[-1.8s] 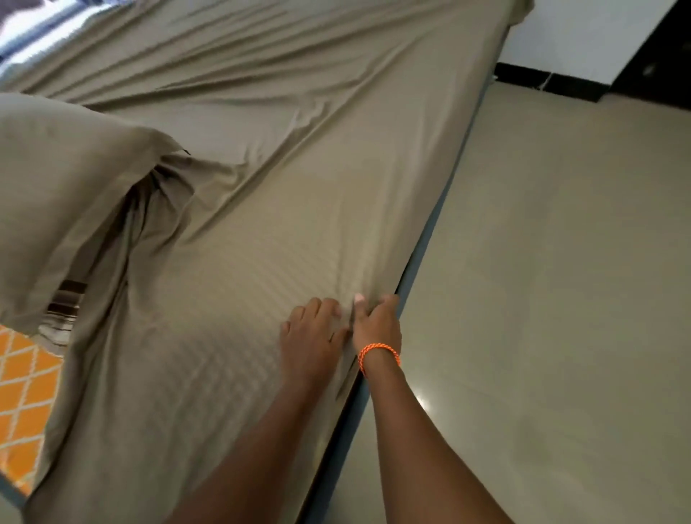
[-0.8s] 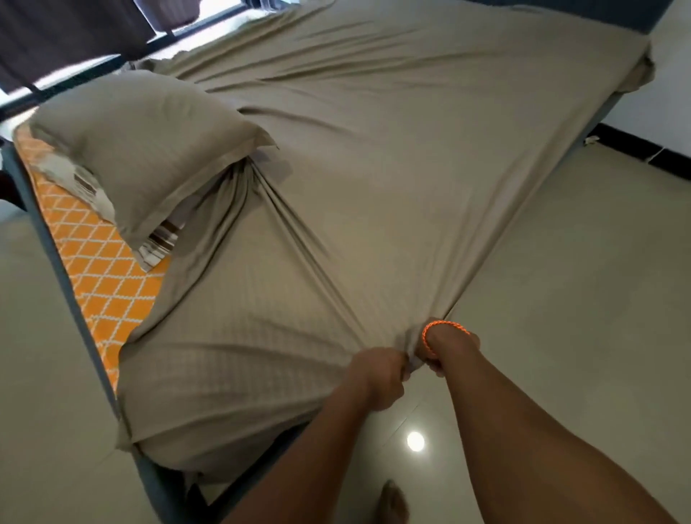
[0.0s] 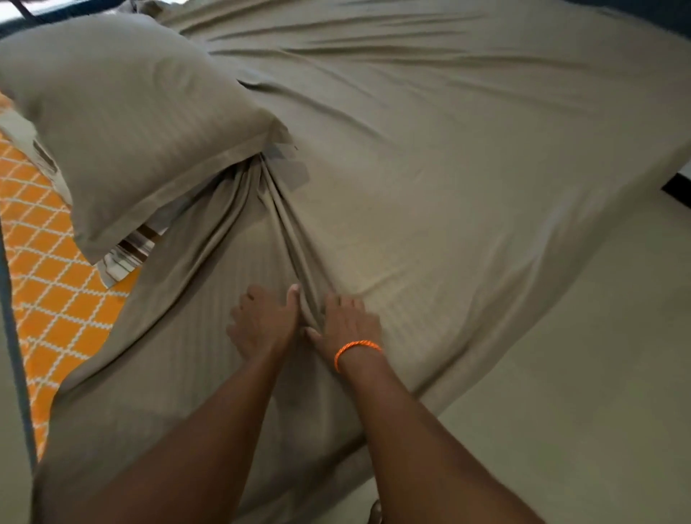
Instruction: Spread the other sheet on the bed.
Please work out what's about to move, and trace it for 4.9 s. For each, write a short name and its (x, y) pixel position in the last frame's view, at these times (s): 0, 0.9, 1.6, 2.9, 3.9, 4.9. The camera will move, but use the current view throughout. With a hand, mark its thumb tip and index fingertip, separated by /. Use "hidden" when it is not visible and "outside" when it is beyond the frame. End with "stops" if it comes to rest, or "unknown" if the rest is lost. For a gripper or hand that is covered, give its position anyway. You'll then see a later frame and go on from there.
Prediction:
taupe bed sheet: (389, 205) (336, 200) (274, 233) (289, 269) (281, 124) (281, 124)
plain taupe pillow: (135, 119) (135, 119) (135, 119) (135, 119) (102, 115) (282, 36)
left hand: (292, 284)/(260, 298) (185, 339)/(181, 349) (69, 388)/(69, 407) (101, 376)/(80, 373) (77, 170)/(87, 181) (256, 33)/(243, 63)
right hand: (309, 324)/(329, 303) (266, 361)/(268, 351) (143, 360)/(153, 355) (129, 486)/(133, 484) (183, 161)/(195, 163) (339, 45)/(342, 28)

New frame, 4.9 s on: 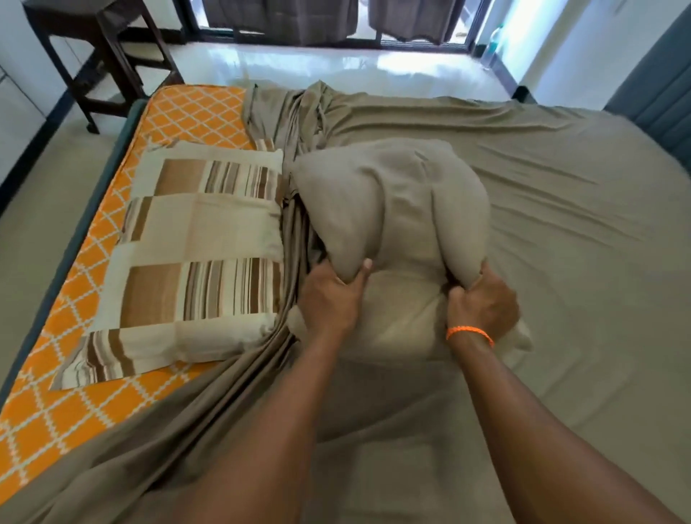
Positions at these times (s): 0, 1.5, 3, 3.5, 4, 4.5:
taupe bed sheet: (540, 259) (540, 259) outside outside outside (166, 434)
plain taupe pillow: (405, 238) (445, 291) stops
cream and brown patterned pillow: (194, 254) (166, 247) (481, 289) stops
left hand: (371, 259)/(344, 267) (100, 255)/(80, 236) (185, 442)/(190, 423) outside outside (69, 314)/(81, 315)
right hand: (461, 295)/(475, 275) (202, 251)/(215, 239) outside/(229, 523) outside outside (63, 350)/(95, 335)

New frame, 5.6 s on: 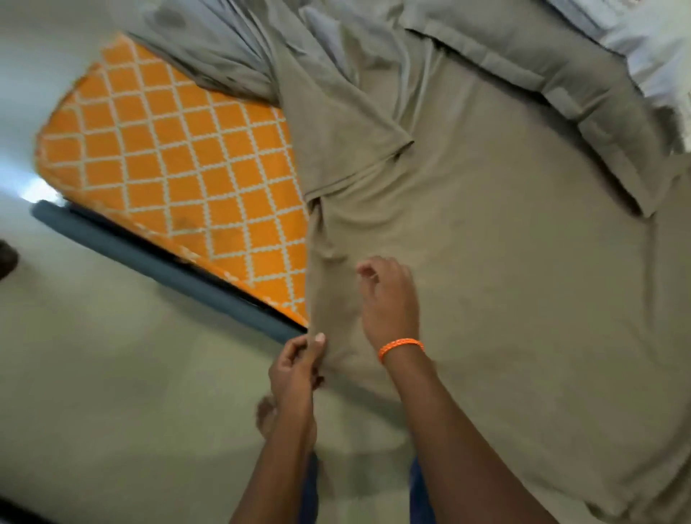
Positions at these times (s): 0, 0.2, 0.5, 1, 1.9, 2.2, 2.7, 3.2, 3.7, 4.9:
taupe bed sheet: (507, 259) (469, 252) (421, 193) (239, 47) (75, 3) (130, 28) (250, 76) (204, 67) (130, 94) (112, 79)
left hand: (322, 341)/(321, 342) (240, 285)/(243, 283) (222, 189)/(235, 191) (88, 67)/(128, 94) outside outside (60, 77)/(73, 102) (27, 95)/outside (33, 106)/(24, 121) (58, 97)/(66, 119)
right hand: (367, 281)/(357, 273) (283, 245)/(295, 222) (297, 168)/(307, 157) (25, 152)/(29, 159) outside outside (57, 126)/(98, 114) (49, 127)/(93, 134) (22, 148)/(47, 136) (48, 199)/(41, 190)

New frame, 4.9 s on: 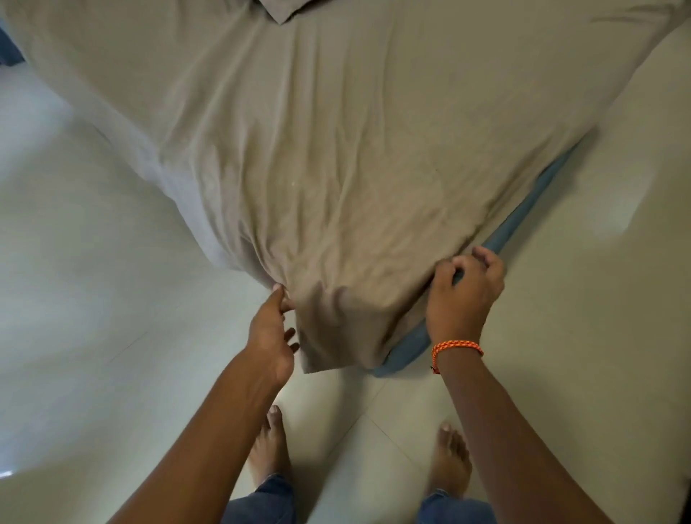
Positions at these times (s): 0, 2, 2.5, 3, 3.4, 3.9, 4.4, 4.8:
taupe bed sheet: (367, 130) hidden (291, 117) (299, 129) (307, 137) (325, 136) (318, 144) (317, 158)

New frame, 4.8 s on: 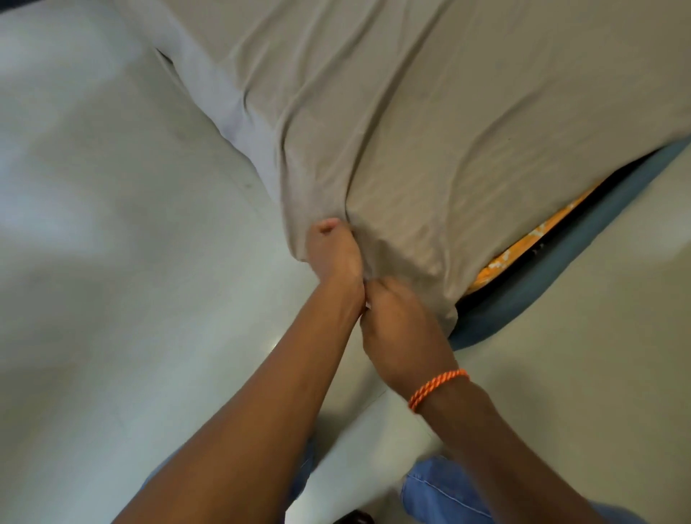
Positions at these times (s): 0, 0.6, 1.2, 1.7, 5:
taupe bed sheet: (421, 119) (428, 118) (439, 122) (438, 124) (344, 81)
left hand: (344, 232)/(347, 232) (346, 220)/(375, 230) (347, 206)/(377, 208) (349, 226)/(374, 232) (252, 216)/(263, 201)
right hand: (368, 306)/(362, 303) (364, 311)/(383, 272) (364, 324)/(379, 300) (368, 329)/(379, 305) (311, 282)/(303, 283)

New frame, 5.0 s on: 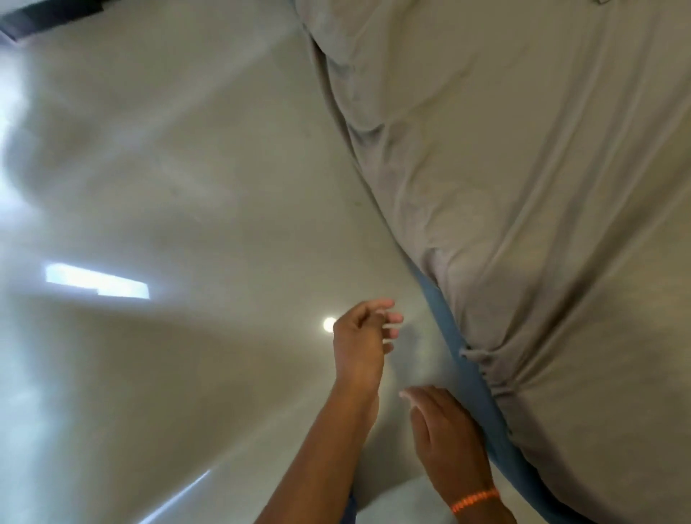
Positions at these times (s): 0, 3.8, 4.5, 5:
taupe bed sheet: (540, 205) outside outside (542, 45)
left hand: (378, 318)/(395, 305) outside outside (430, 111)/(454, 79)
right hand: (418, 402)/(406, 391) (337, 52)/(332, 41) (318, 21)/(308, 13) (448, 117)/(473, 95)

